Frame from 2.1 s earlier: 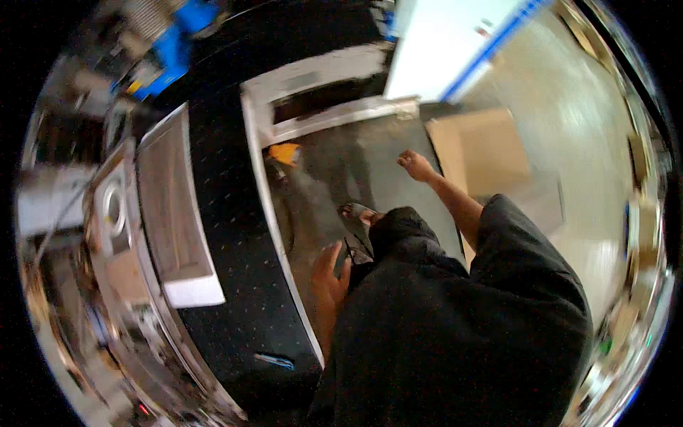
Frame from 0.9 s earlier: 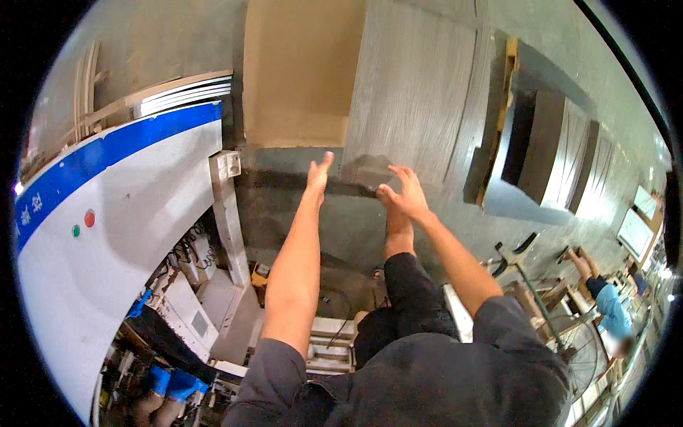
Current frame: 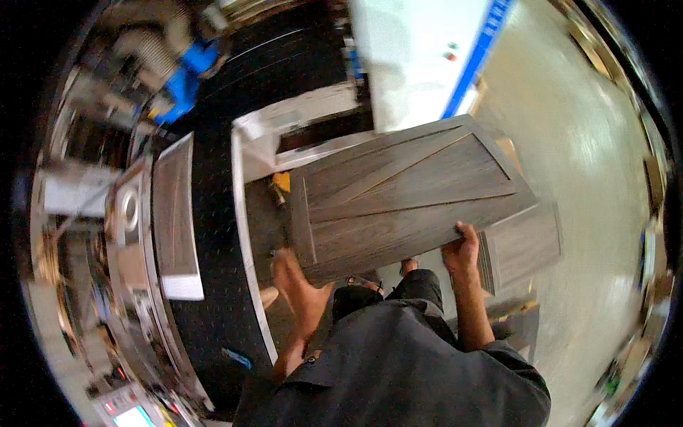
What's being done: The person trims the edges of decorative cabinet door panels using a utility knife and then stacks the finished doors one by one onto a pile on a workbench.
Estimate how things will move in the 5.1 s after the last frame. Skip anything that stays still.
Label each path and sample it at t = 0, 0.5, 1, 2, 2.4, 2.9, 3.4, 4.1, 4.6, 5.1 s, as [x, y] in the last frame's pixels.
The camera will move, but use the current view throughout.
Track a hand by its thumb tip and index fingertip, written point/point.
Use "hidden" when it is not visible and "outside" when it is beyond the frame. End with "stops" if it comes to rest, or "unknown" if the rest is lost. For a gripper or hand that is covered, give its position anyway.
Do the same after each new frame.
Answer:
grey wood-grain cabinet door: [403, 195] [240, 250] [209, 290] [216, 247] [189, 226] hidden hidden hidden hidden hidden
grey wood-grain cabinet door: [174, 208] [174, 208] [174, 208] [157, 218] [155, 225] [171, 215] [173, 210] [173, 214] [172, 210] [172, 191]
left hand: [337, 277]/[302, 248] [289, 305]/[293, 292] [243, 346]/[236, 338] [244, 283]/[245, 274] [195, 234]/[201, 226] [209, 254]/[189, 260] [213, 266]/[197, 271] [199, 281]/[201, 299] [190, 309]/[198, 320] [189, 273]/[191, 288]
right hand: [467, 219]/[459, 218] [267, 255]/[265, 240] [203, 171]/[200, 168] [155, 201]/[152, 202] [157, 206]/[154, 206] [202, 191]/[186, 198] [200, 183]/[185, 183] [184, 162]/[185, 147] [201, 172]/[204, 166] [187, 171]/[188, 170]

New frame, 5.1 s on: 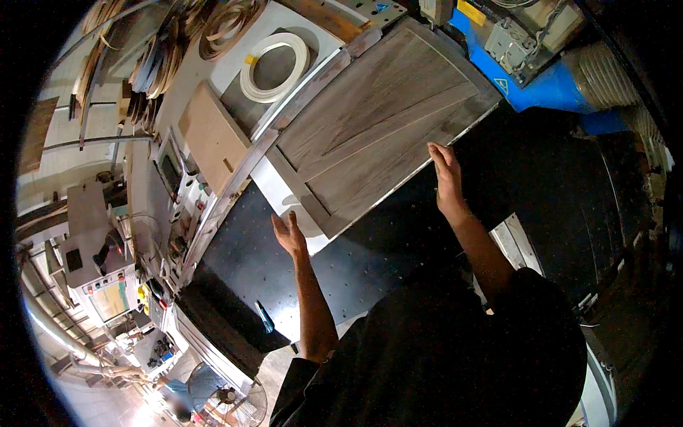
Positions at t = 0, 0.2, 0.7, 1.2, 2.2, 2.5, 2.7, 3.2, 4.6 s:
grey wood-grain cabinet door: [376, 128] [378, 125] [385, 123] [382, 131] [380, 126] [376, 133] [386, 138] [382, 120] [393, 136]
left hand: [290, 213]/[274, 214] [305, 211]/[279, 206] [352, 225]/[305, 206] [353, 219]/[310, 217] [338, 227]/[303, 224] [334, 228]/[309, 223] [341, 228]/[313, 221] [321, 216]/[293, 209] [347, 232]/[319, 222]
right hand: [427, 159]/[427, 148] [420, 141]/[425, 139] [424, 133]/[430, 134] [485, 113]/[478, 108] [493, 108]/[487, 96] [452, 123]/[481, 107] [456, 124]/[489, 109] [441, 116]/[483, 101] [455, 135]/[493, 116]

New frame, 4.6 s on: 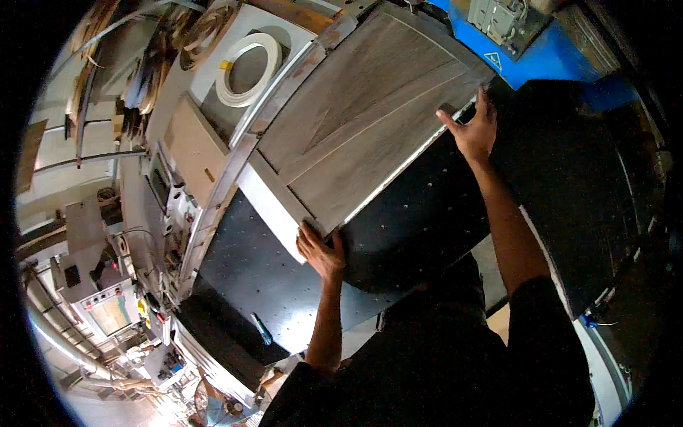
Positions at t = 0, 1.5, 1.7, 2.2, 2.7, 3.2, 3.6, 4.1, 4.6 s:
grey wood-grain cabinet door: [363, 117] [358, 165] stops
blue utility knife: [261, 329] [261, 329] [261, 329] [261, 329] [277, 339] [332, 415] [318, 412] [280, 401] [270, 401]
left hand: [334, 232]/[302, 223] [344, 283]/[326, 277] [384, 264]/[363, 256] [325, 288]/[299, 286] [287, 336]/[283, 335] [334, 410]/[334, 407] [319, 409]/[321, 405] [283, 396]/[280, 393] [277, 395]/[268, 395]
right hand: [439, 113]/[479, 86] [604, 300]/[605, 289] [603, 258]/[602, 237] [518, 298]/[523, 286] [355, 333]/[353, 323] [258, 389]/[241, 386] [262, 392]/[250, 389] [267, 397]/[249, 391] unknown

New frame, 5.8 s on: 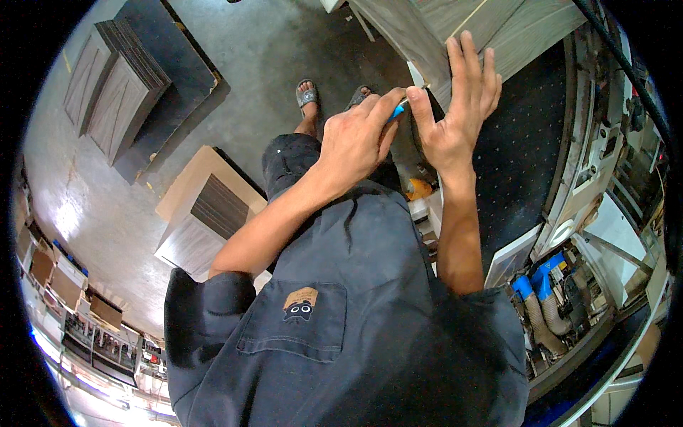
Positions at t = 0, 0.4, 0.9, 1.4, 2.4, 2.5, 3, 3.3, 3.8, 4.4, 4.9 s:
blue utility knife: [398, 110] [361, 97] [407, 131] [497, 112] [498, 87] stops
left hand: [398, 120]/[403, 90] [368, 105]/[365, 85] [401, 136]/[402, 119] [475, 112]/[496, 98] [487, 162]/[499, 146] [487, 164]/[499, 150] [481, 164]/[495, 147] [480, 158]/[495, 140] [476, 137]/[485, 119] stops
right hand: [408, 87]/[451, 42] [408, 82]/[449, 37] [424, 87]/[461, 52] [422, 204]/[445, 185] [428, 252]/[435, 244] [422, 241]/[430, 231] [421, 231]/[428, 225] [449, 242]/[454, 237] [468, 260]/[470, 262] stops

